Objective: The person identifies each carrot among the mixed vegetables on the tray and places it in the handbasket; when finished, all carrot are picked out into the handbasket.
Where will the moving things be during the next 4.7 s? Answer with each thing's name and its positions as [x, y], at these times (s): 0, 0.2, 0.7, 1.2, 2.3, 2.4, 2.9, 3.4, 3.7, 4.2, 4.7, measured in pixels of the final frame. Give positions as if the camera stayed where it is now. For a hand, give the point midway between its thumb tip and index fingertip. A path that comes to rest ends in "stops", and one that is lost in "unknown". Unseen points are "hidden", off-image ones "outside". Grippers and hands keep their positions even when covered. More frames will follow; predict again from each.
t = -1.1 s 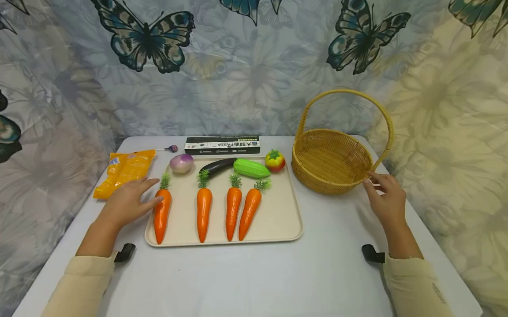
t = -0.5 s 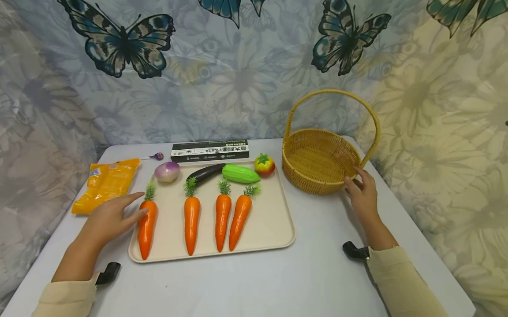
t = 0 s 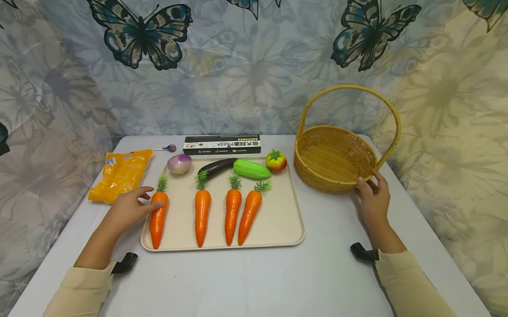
orange carrot: [159, 216] [159, 215] [162, 216] [165, 199] [230, 163] [238, 160] [271, 151] [300, 151] [315, 149] [329, 140] [329, 147]
left hand: [164, 197] [164, 198] [173, 201] [173, 185] [238, 150] [246, 147] [280, 137] [309, 138] [325, 136] [337, 127] [336, 136]

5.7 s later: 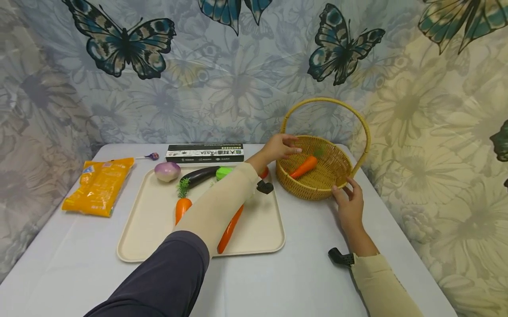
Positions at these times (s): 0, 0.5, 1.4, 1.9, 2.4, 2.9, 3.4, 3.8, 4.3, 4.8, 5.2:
orange carrot: [183, 210] [183, 210] [183, 210] [183, 210] [181, 223] [182, 222] [177, 222] [184, 208] [213, 191] [240, 171] [261, 165]
left hand: [308, 144] [294, 143] [224, 172] [193, 192] [187, 205] [190, 211] [190, 210] [195, 198] [223, 184] [251, 164] [273, 156]

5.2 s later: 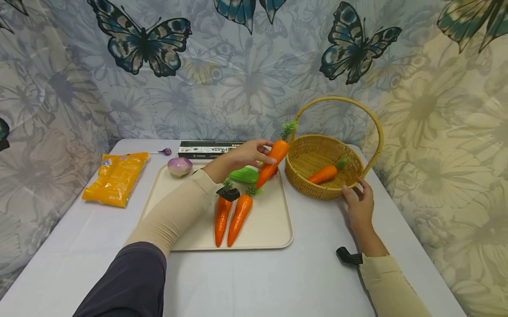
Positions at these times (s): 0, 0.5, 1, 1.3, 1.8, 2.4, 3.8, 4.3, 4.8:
orange carrot: [272, 162] [289, 151] [308, 150] [317, 147] [317, 155] [309, 163] stops
left hand: [283, 154] [302, 144] [321, 142] [329, 139] [328, 149] [329, 149] [255, 180] [230, 197] [231, 205]

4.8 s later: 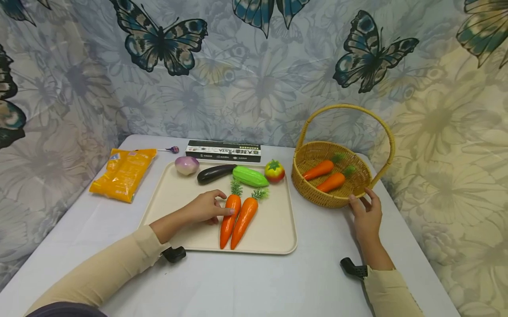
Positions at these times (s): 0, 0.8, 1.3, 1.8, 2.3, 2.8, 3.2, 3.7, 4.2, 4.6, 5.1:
orange carrot: [229, 218] [235, 199] [257, 180] [282, 172] [299, 169] [312, 167] [323, 160] [329, 164] [320, 165] stops
left hand: [237, 207] [248, 191] [268, 172] [294, 165] [312, 162] [325, 159] [337, 152] [341, 158] [339, 161] [333, 158] [314, 164]

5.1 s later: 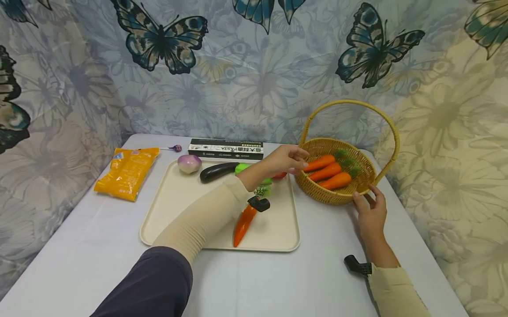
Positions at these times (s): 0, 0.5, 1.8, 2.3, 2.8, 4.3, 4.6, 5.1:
orange carrot: [245, 221] [245, 221] [249, 217] [249, 217] [252, 213] [314, 175] [322, 171] [338, 166]
left hand: [317, 161] [288, 173] [257, 210] [255, 215] [259, 212] [325, 172] [333, 167] [349, 161]

